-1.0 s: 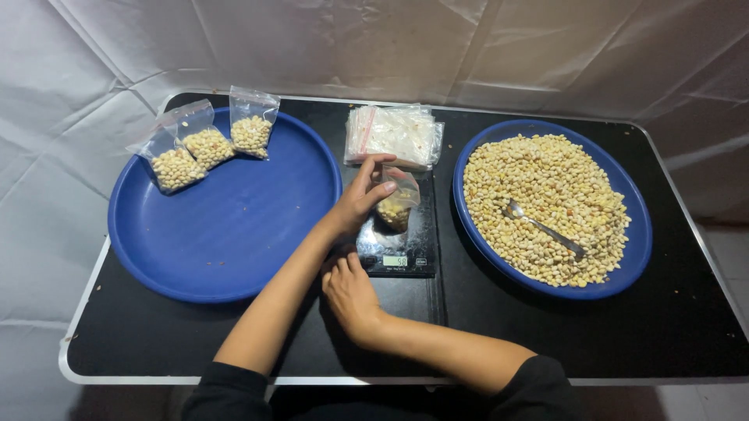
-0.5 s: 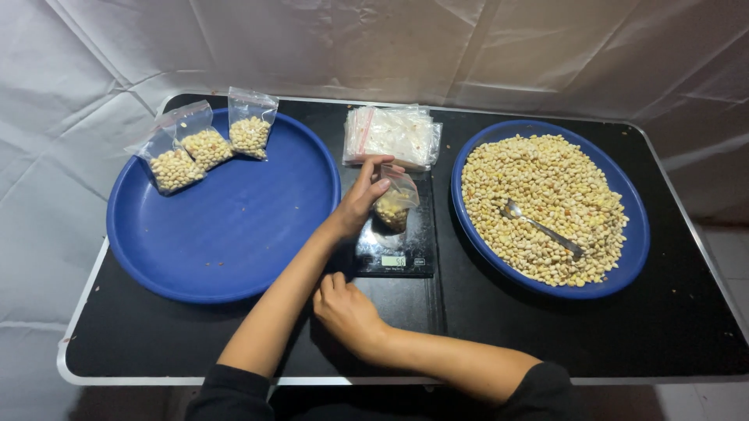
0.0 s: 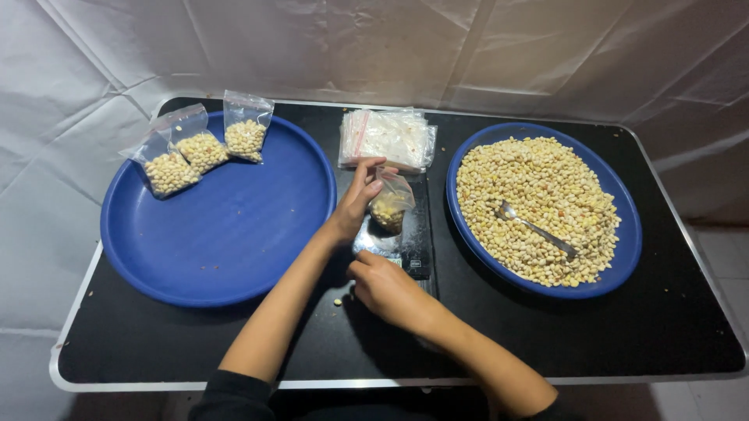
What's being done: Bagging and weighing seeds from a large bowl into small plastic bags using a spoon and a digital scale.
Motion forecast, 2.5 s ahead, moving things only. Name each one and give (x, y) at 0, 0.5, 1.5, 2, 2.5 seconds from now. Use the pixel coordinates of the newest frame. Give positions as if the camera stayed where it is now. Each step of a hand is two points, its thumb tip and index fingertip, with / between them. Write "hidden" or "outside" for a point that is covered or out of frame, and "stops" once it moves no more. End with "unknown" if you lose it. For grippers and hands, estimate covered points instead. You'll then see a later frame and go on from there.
left hand: (379, 183)/(386, 162) (376, 186)/(384, 164) (372, 198)/(366, 162) (380, 232)/(358, 185) (375, 227)/(352, 184)
right hand: (359, 285)/(354, 280) (342, 318)/(339, 319) (494, 167)/(499, 158) (538, 236)/(554, 233) (538, 232)/(536, 231)

